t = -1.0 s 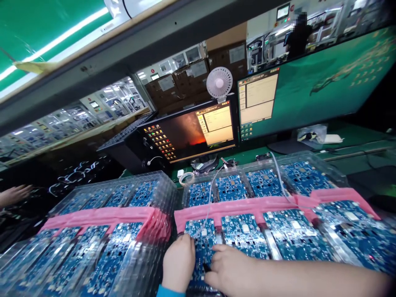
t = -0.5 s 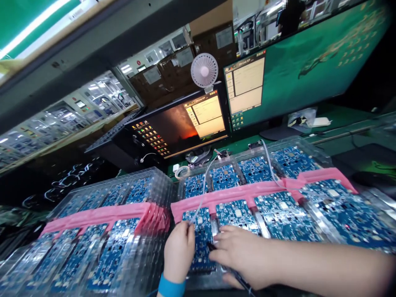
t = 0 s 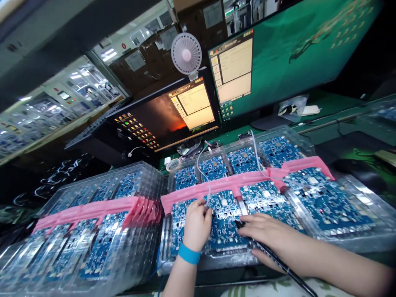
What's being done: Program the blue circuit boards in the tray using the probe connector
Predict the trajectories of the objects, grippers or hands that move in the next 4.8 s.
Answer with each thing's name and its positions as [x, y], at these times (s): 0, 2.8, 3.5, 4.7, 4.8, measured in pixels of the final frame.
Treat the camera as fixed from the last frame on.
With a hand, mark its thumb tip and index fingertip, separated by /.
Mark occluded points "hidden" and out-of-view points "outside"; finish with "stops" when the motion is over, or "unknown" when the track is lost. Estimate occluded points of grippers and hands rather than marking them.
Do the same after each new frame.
black marker pen: [275, 259] hidden [280, 251] [390, 188] [378, 197]
black marker cap: [239, 224] hidden [260, 247] [259, 228] [256, 223]
gray probe connector cable: [209, 195] [216, 180] stops
left hand: [209, 209]/[211, 215] [279, 253]/[264, 228] [274, 250]/[252, 244] [261, 234]/[260, 229] [257, 228]/[259, 224]

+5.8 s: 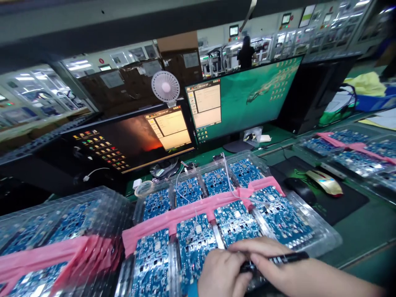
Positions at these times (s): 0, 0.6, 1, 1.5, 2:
black marker pen: [277, 260] [251, 240] [248, 237] stops
black marker cap: [246, 266] [236, 251] [234, 249] stops
gray probe connector cable: [231, 188] [236, 196] [237, 193] [235, 167] [236, 171]
left hand: [253, 281]/[250, 265] [235, 258]/[238, 247] [234, 255]/[236, 246] stops
right hand: [258, 266]/[235, 252] [268, 206]/[269, 208] [269, 201]/[274, 206] [241, 164]/[248, 168] [240, 168]/[244, 170]

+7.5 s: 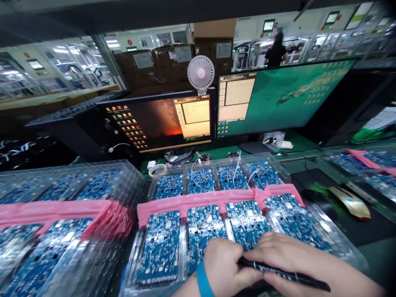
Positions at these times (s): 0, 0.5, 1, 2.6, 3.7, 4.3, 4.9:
black marker pen: [288, 276] [234, 222] [228, 221] [247, 263] [235, 262] [227, 207] [228, 208]
black marker cap: [245, 262] [217, 254] [217, 253] [209, 254] [214, 236] [215, 190] [215, 190]
gray probe connector cable: [207, 195] [207, 195] [207, 195] [207, 195] [191, 190] [192, 167] [193, 167]
left hand: [263, 275]/[243, 269] [212, 260]/[217, 255] [212, 259]/[217, 254] [207, 255]/[207, 238] [187, 196]/[186, 203] [191, 175]/[190, 180] [193, 176]/[191, 180]

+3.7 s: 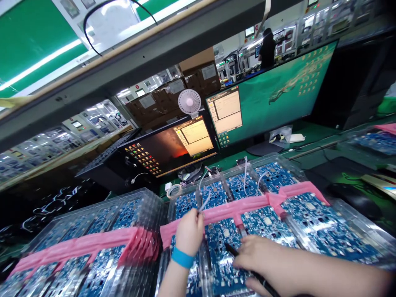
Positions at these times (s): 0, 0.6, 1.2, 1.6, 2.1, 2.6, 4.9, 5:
black marker pen: [257, 276] [241, 217] [242, 218] [242, 218] [241, 217] [242, 217] hidden [298, 229]
black marker cap: [231, 249] [227, 201] [227, 201] [227, 201] [227, 200] [227, 200] hidden [262, 221]
gray probe connector cable: [204, 205] [203, 182] [204, 182] [209, 184] stops
left hand: [200, 212]/[201, 218] [204, 190]/[203, 195] [205, 190]/[204, 195] [207, 191]/[207, 195] [205, 190]/[205, 192] [206, 191]/[206, 195] [268, 234]/[260, 218] [268, 233]/[260, 212]
right hand: [252, 280]/[242, 270] [239, 221]/[227, 214] stops

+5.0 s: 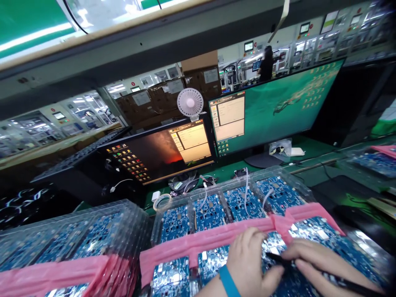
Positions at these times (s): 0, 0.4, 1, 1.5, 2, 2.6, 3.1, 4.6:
black marker pen: [325, 276] [322, 289] [301, 175] [295, 180] [284, 178] [224, 200] [221, 202] [289, 239]
black marker cap: [274, 257] [280, 276] [267, 253] [269, 250] hidden hidden hidden [258, 246]
left hand: [283, 276]/[271, 244] [294, 292]/[273, 271] [268, 261]/[268, 258] [270, 258]/[269, 254] [279, 267]/[277, 259] [284, 281]/[277, 269] [283, 280]/[280, 266] [263, 250]/[265, 248]
right hand: [296, 271]/[279, 256] [299, 287]/[275, 265] [292, 174]/[287, 178] [283, 178]/[283, 183] [265, 173]/[260, 178] [215, 199]/[216, 205] [212, 201]/[212, 206] [269, 230]/[253, 230]

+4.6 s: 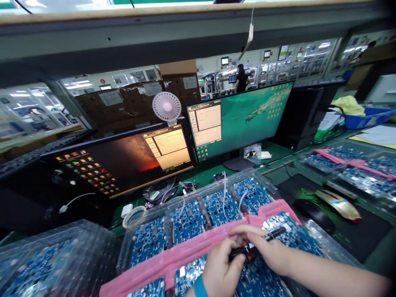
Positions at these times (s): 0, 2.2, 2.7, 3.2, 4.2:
black marker pen: [263, 240] [239, 230] stops
black marker cap: [236, 253] [228, 239] stops
gray probe connector cable: [242, 199] hidden [281, 133] [272, 182] hidden
left hand: [241, 257]/[243, 254] [228, 242]/[226, 244] stops

